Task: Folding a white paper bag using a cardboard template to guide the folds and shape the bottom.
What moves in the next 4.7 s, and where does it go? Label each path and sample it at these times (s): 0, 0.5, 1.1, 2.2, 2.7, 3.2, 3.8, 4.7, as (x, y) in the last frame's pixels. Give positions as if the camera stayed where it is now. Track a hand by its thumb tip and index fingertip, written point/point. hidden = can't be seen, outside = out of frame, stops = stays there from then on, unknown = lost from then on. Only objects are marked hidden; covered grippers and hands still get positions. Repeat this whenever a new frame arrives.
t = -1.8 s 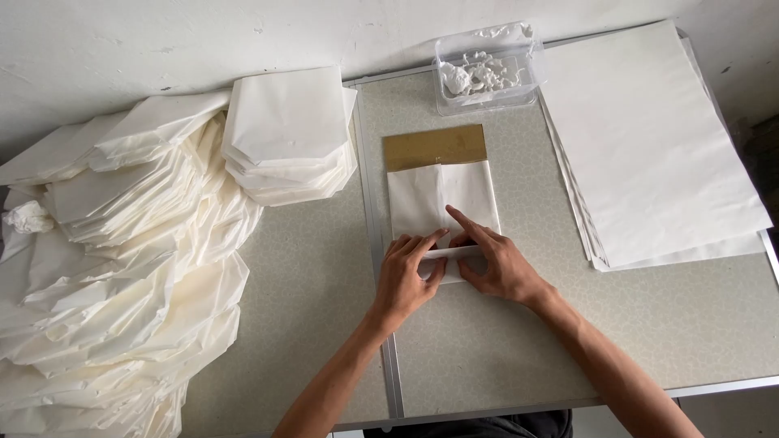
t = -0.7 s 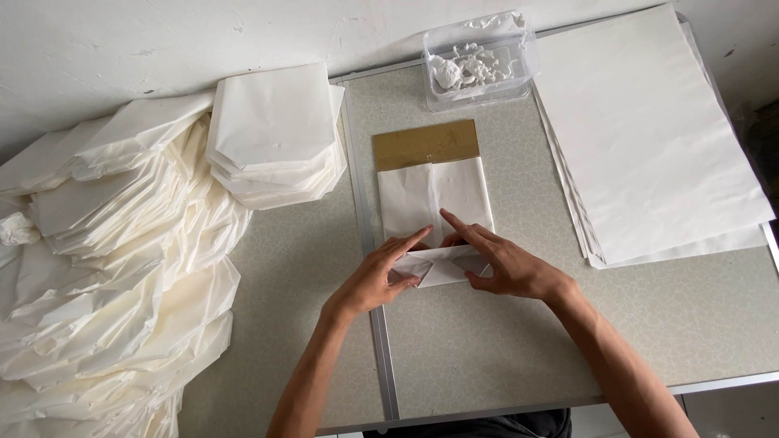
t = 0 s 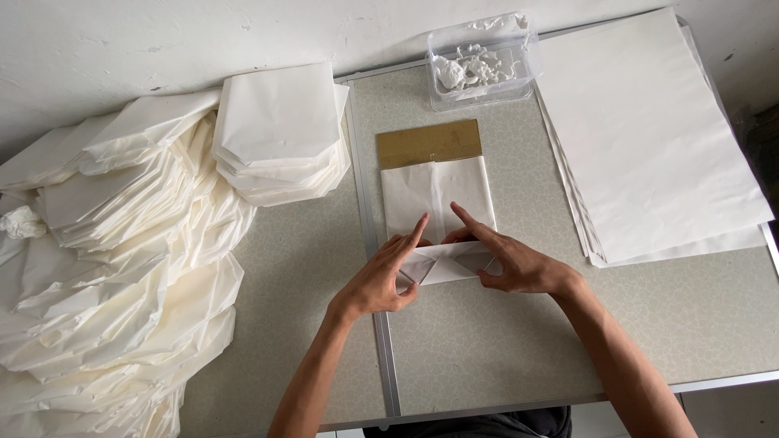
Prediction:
left hand: (415, 293)/(428, 217) (416, 287)/(434, 224) (410, 268)/(421, 218) (403, 255)/(421, 246) (408, 253)/(427, 245) (429, 259)/(429, 244) (426, 260)/(435, 242) (408, 264)/(431, 249)
right hand: (485, 277)/(454, 206) (481, 277)/(451, 209) (472, 269)/(449, 208) (483, 245)/(466, 202) (485, 245)/(467, 203) (464, 260)/(454, 209) (481, 260)/(459, 209) (508, 252)/(475, 201)

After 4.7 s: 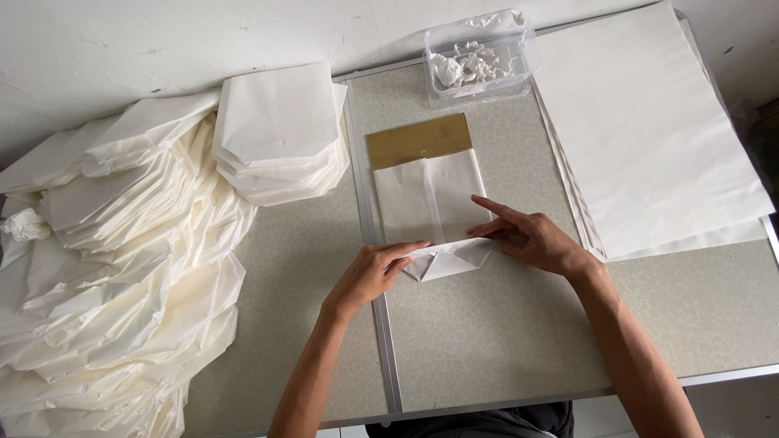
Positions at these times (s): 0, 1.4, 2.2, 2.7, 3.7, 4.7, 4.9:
white paper bag: (432, 213) (432, 209) (430, 215) (431, 208) (442, 206) (460, 220) (466, 237)
yellow-brown cardboard template: (430, 193) (428, 193) (428, 193) (428, 193) (437, 190) (447, 203) (454, 221)
left hand: (408, 261)/(430, 246) (443, 266)/(423, 217) (431, 260)/(440, 246) (447, 276)/(442, 250) (429, 266)/(440, 257) (371, 231)/(362, 201) (384, 242)/(379, 208)
right hand: (507, 248)/(474, 197) (449, 259)/(433, 217) (450, 280)/(436, 229) (465, 262)/(445, 250) (464, 275)/(442, 267) (478, 290)/(484, 288) (498, 311)/(508, 307)

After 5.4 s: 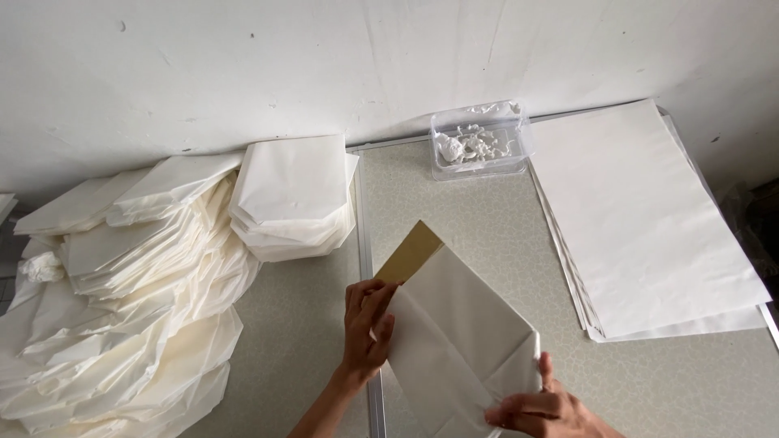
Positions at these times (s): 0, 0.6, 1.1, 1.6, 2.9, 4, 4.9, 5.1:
white paper bag: (463, 347) (441, 285) (441, 288) (434, 286) (443, 282) (455, 282) (471, 254) (539, 233)
yellow-brown cardboard template: (450, 328) (423, 284) (423, 287) (416, 289) (425, 284) (432, 287) (408, 280) (399, 274)
left hand: (388, 311)/(399, 283) (381, 292)/(380, 292) (385, 291)/(382, 295) (412, 314)/(413, 287) (391, 302)/(358, 273) (382, 303)/(370, 320) (357, 287)/(359, 301) (348, 287)/(349, 278)
right hand: (506, 434)/(500, 430) (506, 287)/(514, 238) (497, 288)/(521, 238) (446, 314)/(441, 281) (498, 276)/(517, 237) (523, 269)/(535, 232) (529, 261)/(569, 227) (607, 249)/(662, 236)

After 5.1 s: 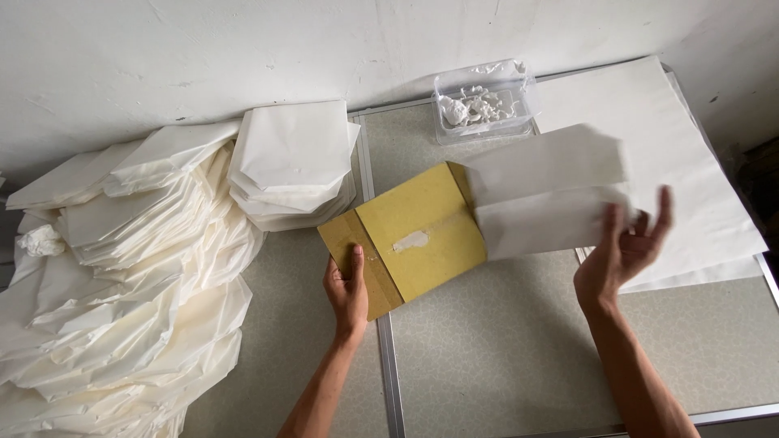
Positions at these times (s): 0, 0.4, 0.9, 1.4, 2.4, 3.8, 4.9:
white paper bag: (545, 192) (496, 207) (434, 223) (445, 222) (439, 224) (430, 228) (430, 225)
yellow-brown cardboard template: (408, 238) (451, 251) (475, 249) stops
left hand: (357, 253)/(357, 245) (410, 253)/(392, 251) (439, 289)/(454, 272) (438, 291)/(443, 279) (442, 294)/(443, 286) (448, 294)/(447, 293) (452, 297)/(451, 296)
right hand: (614, 204)/(668, 188) (489, 269)/(494, 240) (475, 263)/(471, 228) (460, 276)/(452, 271) (459, 293)/(443, 270) (467, 285)/(446, 266) (470, 283)/(448, 266)

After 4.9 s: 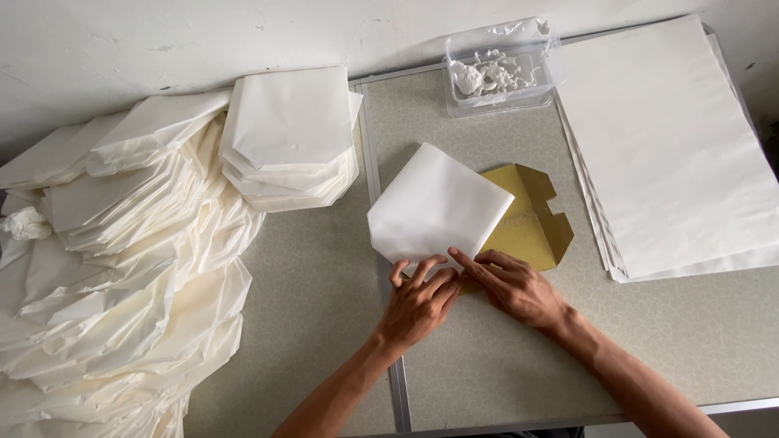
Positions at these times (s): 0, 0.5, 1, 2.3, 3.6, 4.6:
left hand: (460, 284)/(459, 284) (457, 283)/(456, 286) (455, 283)/(458, 283) (457, 285)/(460, 282) (455, 285)/(456, 286) (424, 277)/(439, 244)
right hand: (481, 272)/(458, 254) (501, 232)/(488, 206) (522, 200)/(512, 170) (465, 283)/(456, 233) (510, 199)/(510, 156) (465, 259)/(456, 242)

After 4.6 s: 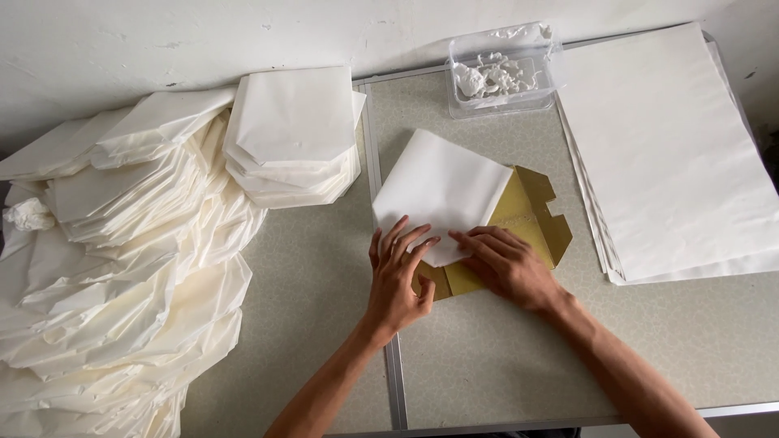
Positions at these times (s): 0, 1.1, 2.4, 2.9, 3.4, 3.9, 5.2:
white paper bag: (441, 197) (424, 212) (423, 211) (420, 221) (421, 212) (421, 202) (425, 210)
left hand: (424, 275)/(439, 242) (427, 273)/(433, 245) (433, 275)/(440, 248) (442, 280)/(452, 257) (444, 276)/(451, 252) (430, 266)/(432, 246) (444, 276)/(448, 251)
right hand: (464, 257)/(456, 241) (490, 238)/(487, 206) (498, 246)/(489, 216) (499, 241)/(490, 213) (494, 249)/(485, 226) (490, 245)/(475, 225) (490, 255)/(475, 231)

